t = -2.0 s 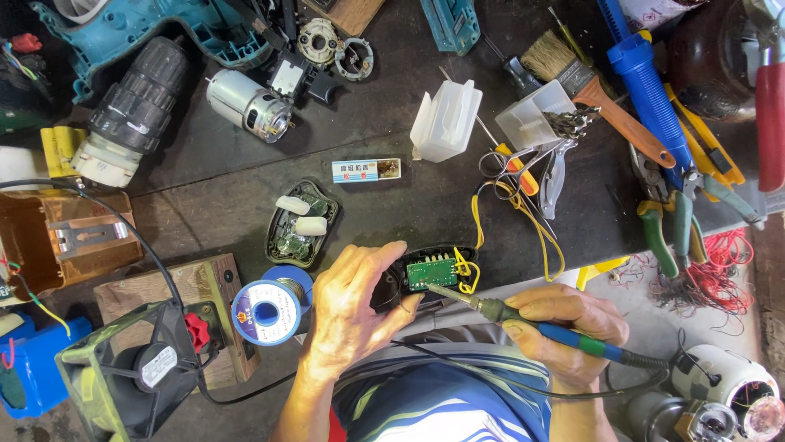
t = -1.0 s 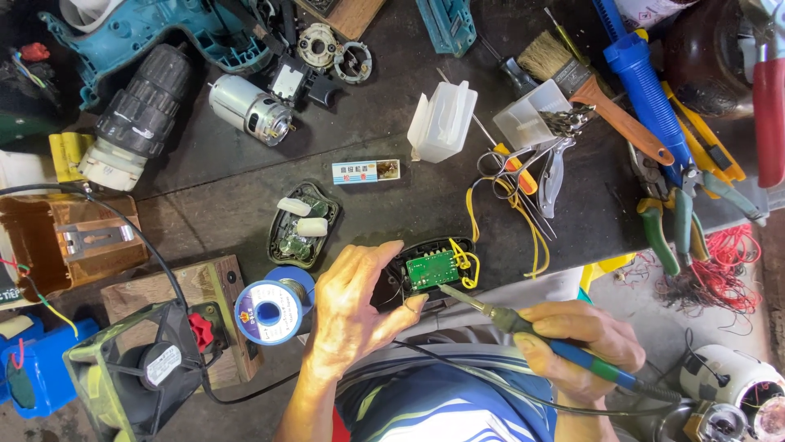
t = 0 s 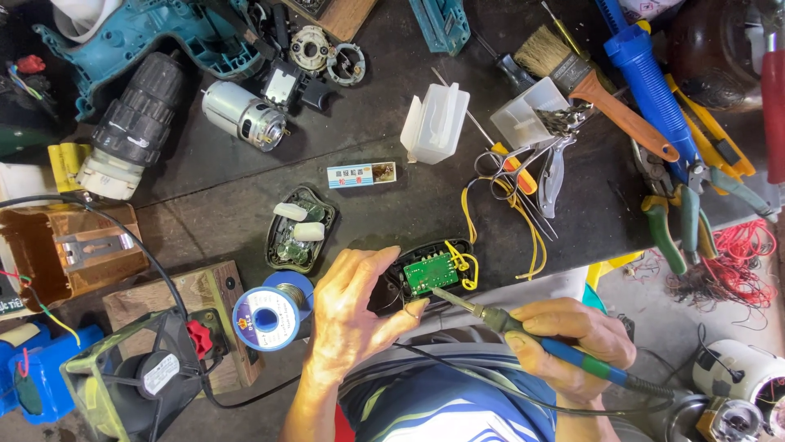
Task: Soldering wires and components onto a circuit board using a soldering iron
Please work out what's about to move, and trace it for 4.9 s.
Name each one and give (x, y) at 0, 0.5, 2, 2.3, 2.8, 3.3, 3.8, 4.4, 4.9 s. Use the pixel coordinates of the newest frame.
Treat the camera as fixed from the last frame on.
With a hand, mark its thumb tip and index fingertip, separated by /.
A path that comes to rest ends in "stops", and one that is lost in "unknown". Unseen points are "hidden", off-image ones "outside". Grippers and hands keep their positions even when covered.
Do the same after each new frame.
right hand: (509, 336)/(528, 325) (505, 335)/(523, 324) (512, 346)/(531, 334) (508, 341)/(522, 336) (505, 337)/(519, 331) (505, 330)/(513, 350) (506, 335)/(521, 328) stops

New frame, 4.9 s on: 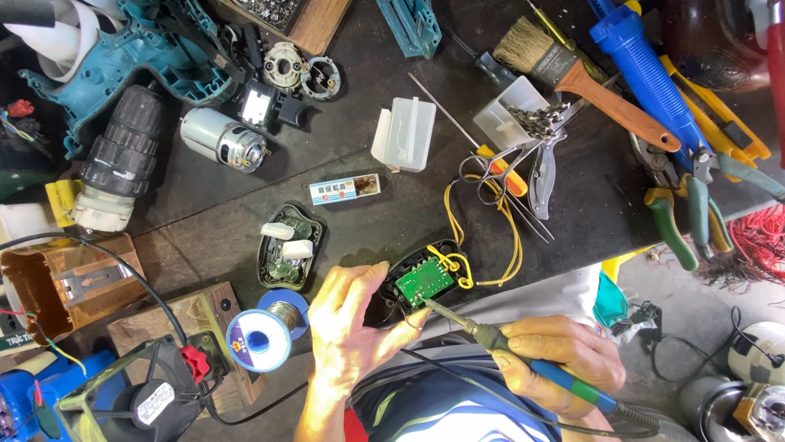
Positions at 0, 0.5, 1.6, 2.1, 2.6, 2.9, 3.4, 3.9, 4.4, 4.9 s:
blue-handled soldering iron: (534, 365) (535, 364) (664, 393) (657, 372) (565, 369) (552, 353) (515, 320) (502, 319) stops
green circuit board in black casing with yellow wires: (423, 280) (424, 281) (412, 297) (418, 291) (416, 281) (401, 284) (398, 292) (392, 292) stops
left hand: (426, 311)/(386, 269) (424, 311)/(386, 268) (403, 330)/(382, 277) (399, 308)/(378, 280) (395, 304)/(384, 273) (379, 297)/(372, 253) (366, 295)/(369, 254) (362, 298)/(366, 254) stops
right hand: (498, 348)/(515, 342) (500, 349)/(516, 339) (690, 392)/(660, 377) (662, 367)/(613, 370) (545, 365)/(549, 349) (521, 354)/(526, 323) (474, 334)/(468, 309) (466, 334)/(458, 307) (471, 332)/(460, 306) (474, 330)/(459, 308)

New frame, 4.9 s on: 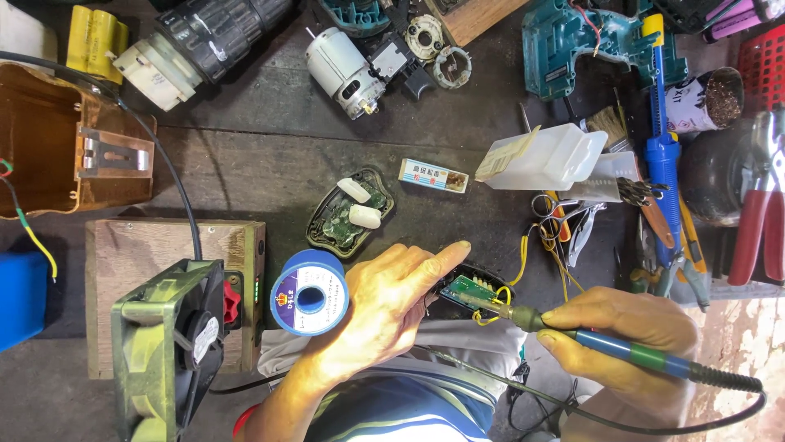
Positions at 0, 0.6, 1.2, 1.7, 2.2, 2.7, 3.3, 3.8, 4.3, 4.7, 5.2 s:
blue-handled soldering iron: (591, 339) (633, 364) (577, 293) (562, 290) (559, 289) (564, 288) (565, 288) (673, 372) (658, 382) (577, 370) (580, 373)
green circuit board in black casing with yellow wires: (470, 291) (469, 285) (462, 298) (461, 297) (463, 296) (463, 296) (463, 295) (466, 298) (478, 296) (497, 330) (492, 338)
left hand: (426, 291)/(463, 249) (431, 306)/(456, 254) (408, 301)/(461, 257) (413, 297)/(465, 259) (411, 298)/(464, 258) (406, 295)/(464, 255) (409, 295)/(462, 255) (412, 295)/(463, 261) (433, 311)/(456, 259) (462, 369)/(469, 301) (465, 369)/(457, 316)
right hand: (544, 345)/(539, 322) (575, 362)/(583, 336) (536, 314)/(530, 304) (521, 310)/(513, 298) (518, 309)/(513, 297) (521, 308)/(517, 298) (521, 307)/(518, 295) (595, 360)/(583, 339) (659, 409)/(642, 388) (510, 377)/(577, 392) (523, 376)/(578, 386)

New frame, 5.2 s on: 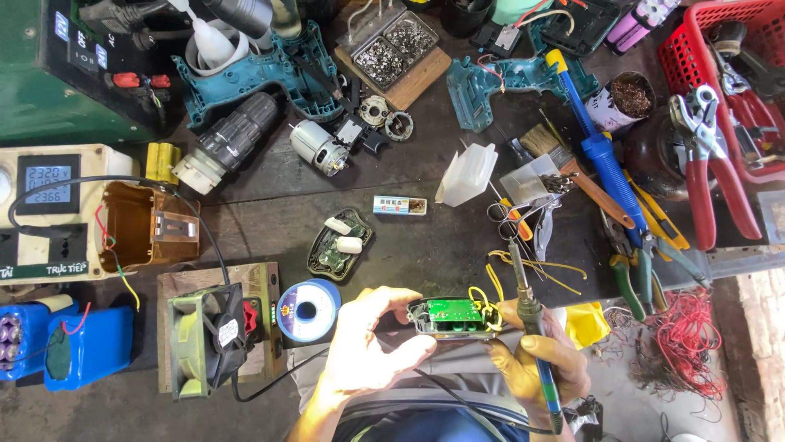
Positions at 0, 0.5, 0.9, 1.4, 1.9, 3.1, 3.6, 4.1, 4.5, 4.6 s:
blue-handled soldering iron: (536, 338) (535, 343) (544, 338) (537, 314) (503, 343) (495, 352) (505, 353) (514, 347) stops
green circuit board in black casing with yellow wires: (453, 317) (457, 317) (462, 322) (452, 307) (450, 312) (458, 330) (460, 332) (460, 335) stops
left hand: (429, 343)/(420, 302) (434, 341)/(424, 292) (430, 333)/(423, 318) (418, 314)/(408, 319) (444, 322)/(425, 289) (436, 321)/(420, 293) (451, 338)/(429, 300) (436, 332)/(433, 313) stops
right hand: (491, 350)/(532, 347) (489, 350)/(529, 349) (498, 338)/(538, 342) (480, 325)/(522, 318) (470, 356)/(492, 341) (462, 372)/(485, 355) (469, 376)/(493, 357) (474, 379)/(509, 352) (467, 380)/(506, 348) (466, 382)/(504, 349)

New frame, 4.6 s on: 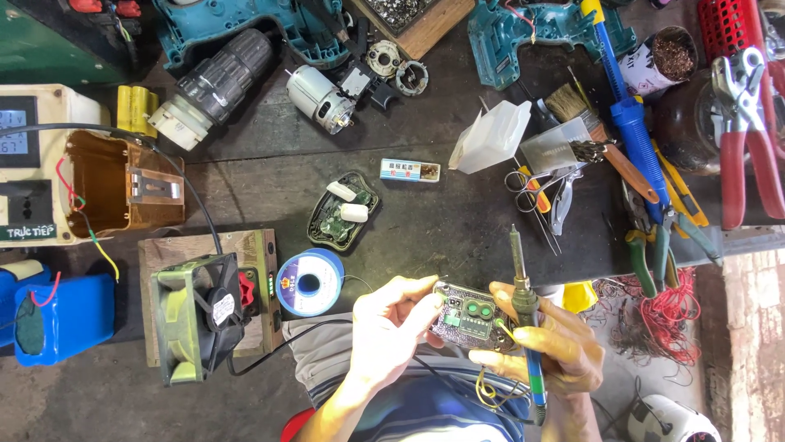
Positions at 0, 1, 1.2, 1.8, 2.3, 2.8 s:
blue-handled soldering iron: (529, 327) (526, 337) (524, 341) (522, 354) (587, 333) (527, 299)
green circuit board in black casing with yellow wires: (467, 316) (468, 318) (466, 319) (462, 325) (474, 257) (481, 259)
left hand: (439, 303)/(439, 285) (429, 301)/(438, 284) (446, 314)/(438, 290) (452, 329)/(446, 302) (437, 282)/(449, 272) (460, 287)/(452, 217)
right hand: (476, 359)/(522, 327) (491, 364)/(517, 342) (483, 367)/(517, 349) (486, 372)/(498, 362) (529, 329)/(567, 337) (460, 302)/(525, 300)

